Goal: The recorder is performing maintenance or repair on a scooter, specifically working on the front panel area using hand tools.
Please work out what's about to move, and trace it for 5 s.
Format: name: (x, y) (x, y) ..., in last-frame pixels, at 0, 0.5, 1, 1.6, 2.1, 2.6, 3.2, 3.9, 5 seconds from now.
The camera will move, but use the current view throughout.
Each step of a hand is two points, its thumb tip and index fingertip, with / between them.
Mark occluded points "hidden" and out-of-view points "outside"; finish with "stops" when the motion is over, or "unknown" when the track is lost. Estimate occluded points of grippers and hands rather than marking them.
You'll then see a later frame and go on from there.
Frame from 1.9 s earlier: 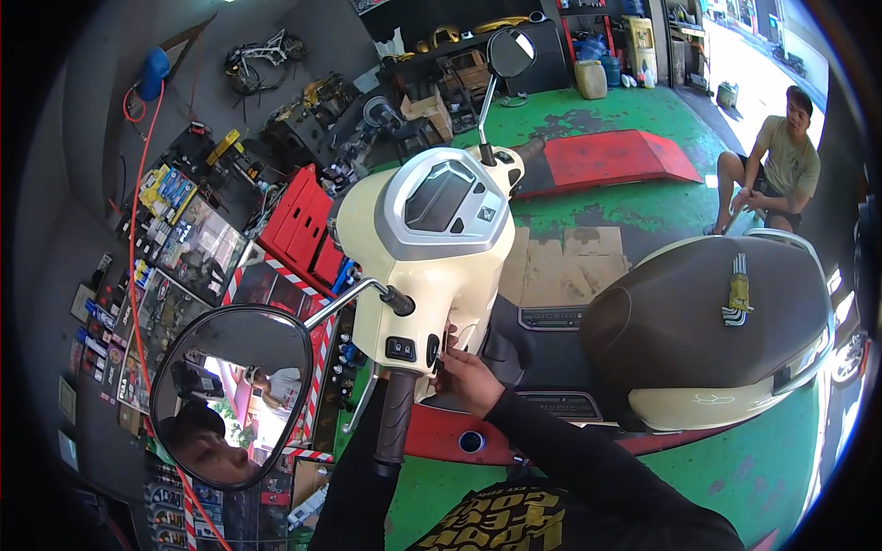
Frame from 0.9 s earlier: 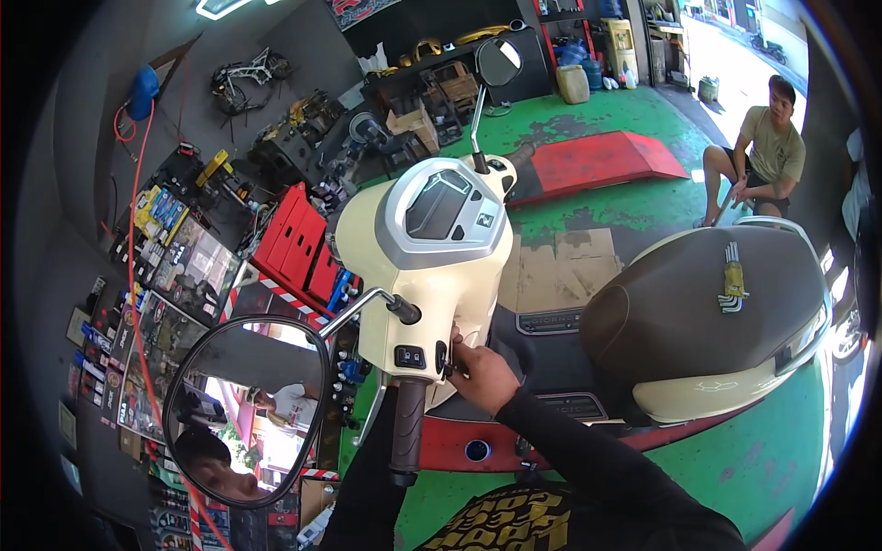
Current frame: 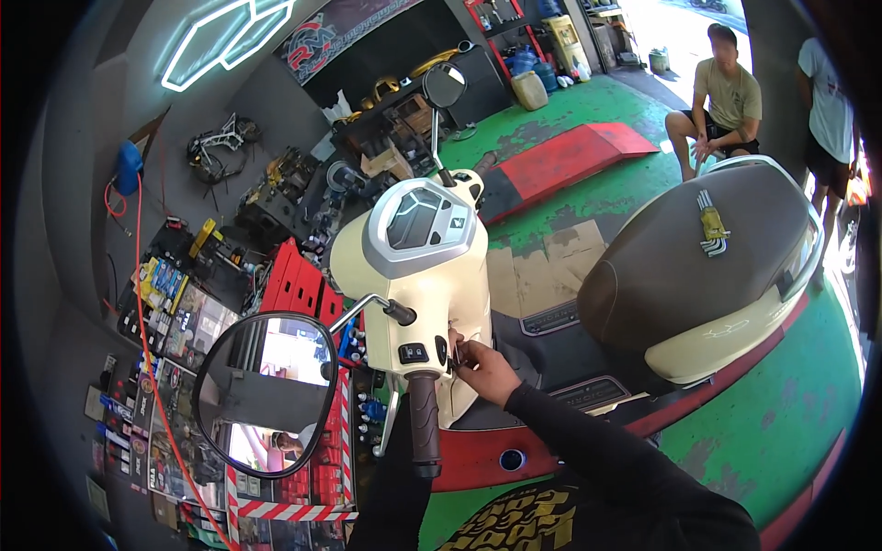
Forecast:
silver L-shaped hex key: (459, 354) (454, 348) (444, 355) (450, 357) (452, 355) (458, 376) (454, 338) (453, 327) (469, 322)
left hand: (459, 337)/(454, 331) (453, 338)/(448, 333) (438, 353)/(432, 347) (439, 340)/(440, 341) (442, 341)/(446, 344) (433, 372)/(439, 368) (421, 430)/(435, 430) (432, 335)/(437, 328) (446, 328)/(453, 323)
right hand: (458, 366)/(453, 359) (453, 350)/(445, 355) (446, 358)/(440, 365) (453, 361)/(450, 368) (459, 371)/(457, 382) (482, 382)/(479, 395) (482, 347)/(476, 353) (473, 330)/(471, 337) (490, 326)/(495, 344)

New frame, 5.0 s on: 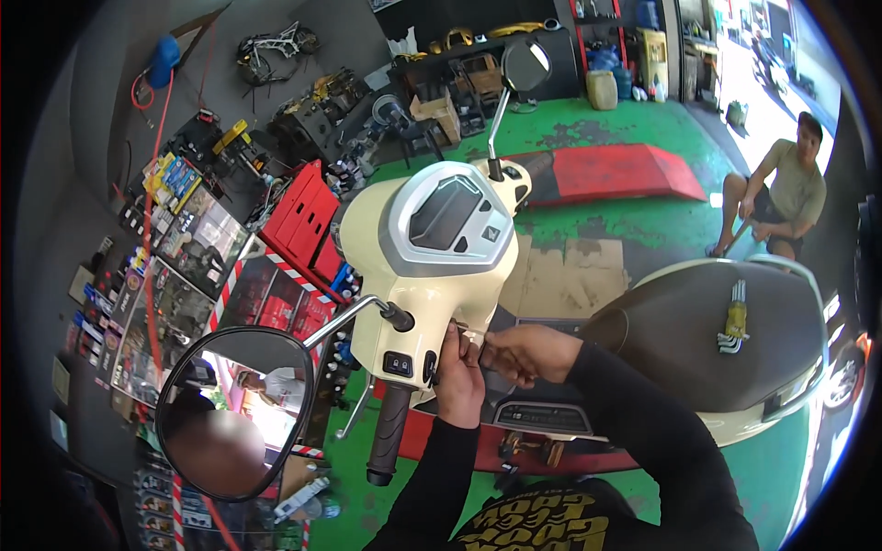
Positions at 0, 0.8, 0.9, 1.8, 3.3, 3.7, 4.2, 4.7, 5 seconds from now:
silver L-shaped hex key: (471, 332) (488, 338) (492, 337) (488, 336) (487, 337) (487, 328) (491, 330) (493, 330) (504, 309)
left hand: (446, 326)/(456, 322) (473, 327)/(476, 318) (474, 327)/(477, 317) (470, 326)/(477, 314) (463, 325)/(467, 314) (462, 328)/(467, 319) (463, 331)/(471, 322) stops
right hand: (491, 344)/(490, 363) (489, 351)/(491, 367) (489, 350)/(491, 366) (494, 350)/(504, 360) (499, 337)/(511, 332) (494, 345)/(498, 341) (497, 333)/(510, 335) (494, 333)/(501, 338) (503, 326)/(516, 332)

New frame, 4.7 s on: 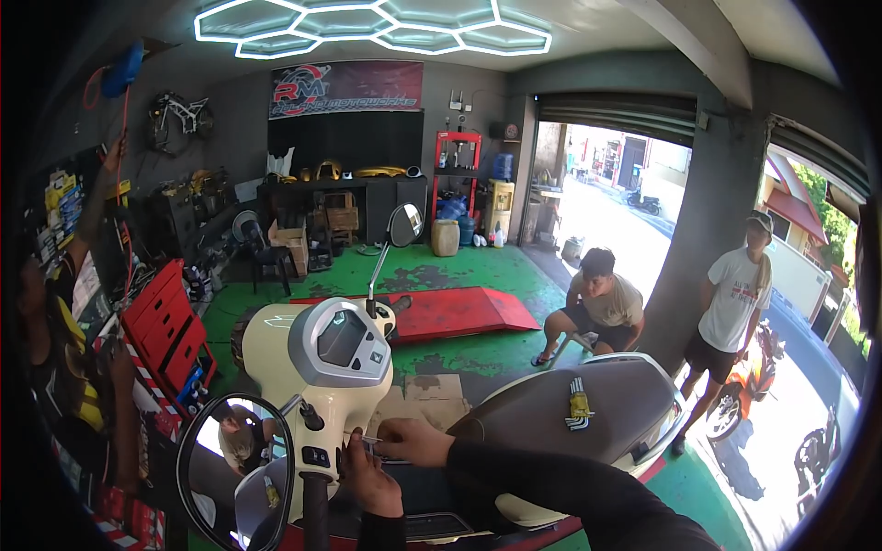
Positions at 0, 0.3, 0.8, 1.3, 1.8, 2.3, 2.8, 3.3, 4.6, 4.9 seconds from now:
silver L-shaped hex key: (373, 439) (379, 422) (373, 439) (367, 439) (375, 436) (367, 432) (368, 433) hidden (386, 515) (355, 495)
left hand: (352, 439)/(357, 435) (354, 440)/(353, 433) (355, 441)/(352, 433) (353, 440)/(353, 434) (354, 440)/(352, 434) (356, 436)/(357, 431) (349, 437)/(353, 436) (349, 436)/(351, 435) (350, 508)/(359, 508) (338, 487)/(343, 490)
right hand: (376, 440)/(380, 447) (382, 435)/(391, 441) (380, 437)/(387, 445) (380, 444)/(382, 443) (386, 442)/(386, 439) (372, 441)/(382, 440) (373, 440)/(382, 439) (371, 435)/(377, 429) (407, 520)/(411, 519) (376, 498)/(375, 501)

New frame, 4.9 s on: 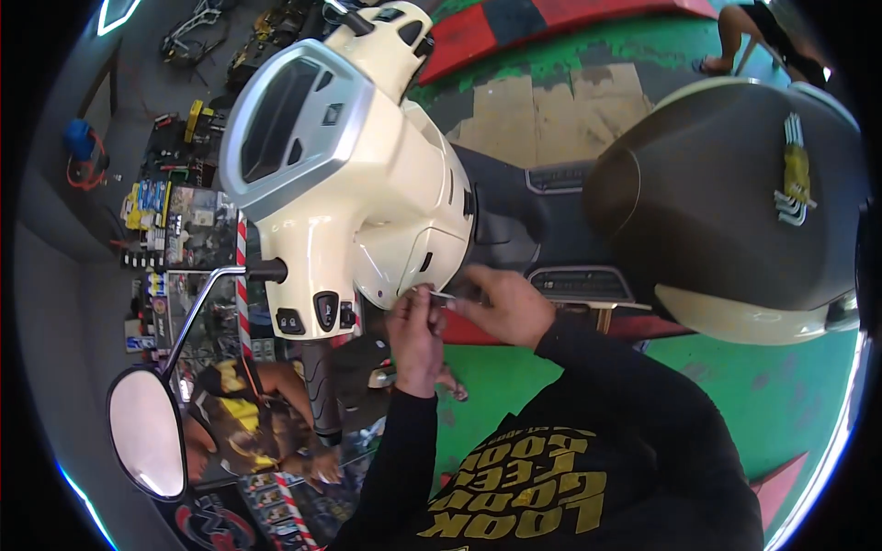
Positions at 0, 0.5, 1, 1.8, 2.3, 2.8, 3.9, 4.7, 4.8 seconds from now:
silver L-shaped hex key: (442, 295) (408, 282) (483, 284) (393, 248) (373, 210) (375, 216) (384, 214) (367, 223) (369, 224)
cream scooter handlebar with dashboard and mirrors: (320, 165) (320, 165) (310, 160) (288, 163) (313, 141) stops
left hand: (420, 288)/(431, 288) (379, 290)/(391, 284) (329, 418)/(353, 417) (267, 322)/(283, 319) (368, 225)/(356, 212) (387, 214)/(374, 197) (414, 194)/(402, 172) (386, 204)/(387, 182) (383, 208)/(384, 185)
right hand: (466, 299)/(472, 298) (431, 278)/(433, 297) (509, 287)/(513, 298) (419, 256)/(417, 246) (376, 217)/(385, 214) (370, 212)/(383, 214) (391, 226)/(398, 210) (374, 235)/(361, 219) (370, 239)/(361, 218)

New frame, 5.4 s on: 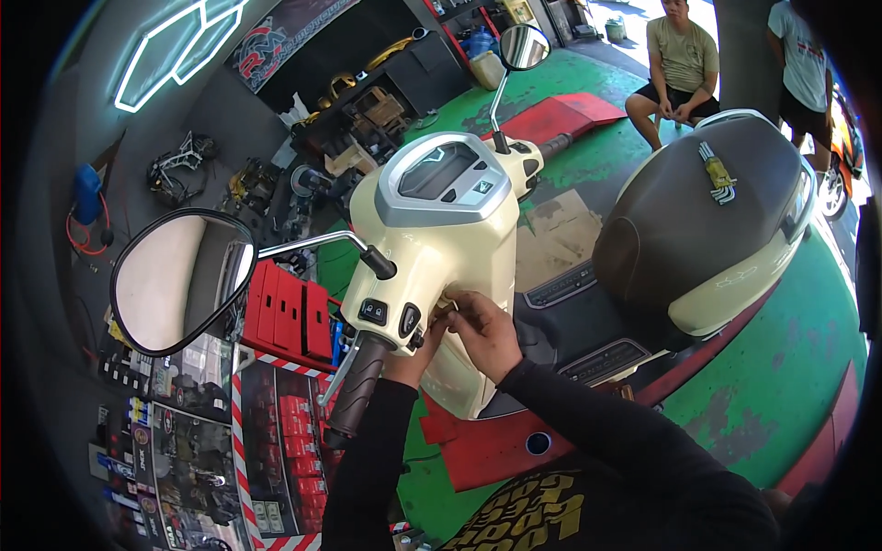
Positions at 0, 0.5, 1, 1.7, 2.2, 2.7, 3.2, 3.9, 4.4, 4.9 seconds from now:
silver L-shaped hex key: (453, 306) (458, 306) (447, 314) (462, 302) (448, 304) (460, 297) (460, 296) (445, 314) (570, 316) hidden
left hand: (443, 321)/(442, 306) (443, 324)/(436, 308) (444, 323)/(437, 310) (445, 319)/(441, 309) (444, 315)/(436, 307) (443, 318)/(434, 307) (435, 321)/(427, 315) (435, 329)/(427, 320) (500, 378)/(499, 375) (584, 377)/(587, 374)
right hand: (456, 321)/(450, 305) (462, 312)/(458, 302) (456, 316)/(450, 307) (463, 307)/(456, 291) (459, 308)/(451, 290) (468, 298)/(461, 290) (464, 304)/(456, 299) (454, 316)/(450, 301) (580, 319)/(571, 307) (665, 396)/(662, 394)

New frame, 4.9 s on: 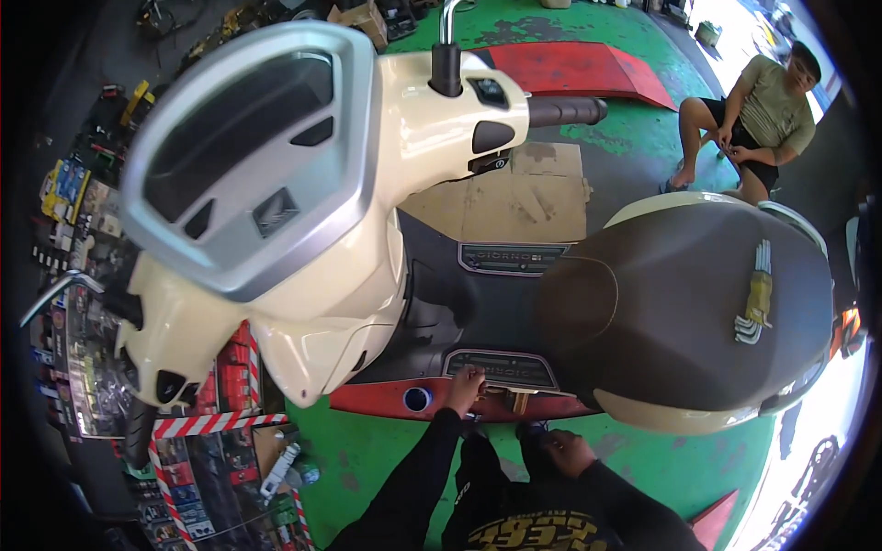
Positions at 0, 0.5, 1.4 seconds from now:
left hand: (477, 375)/(481, 373) (467, 368)/(469, 363) (432, 465)/(428, 451)
right hand: (545, 448)/(544, 443) (541, 445)/(539, 439) (525, 392)/(527, 387)

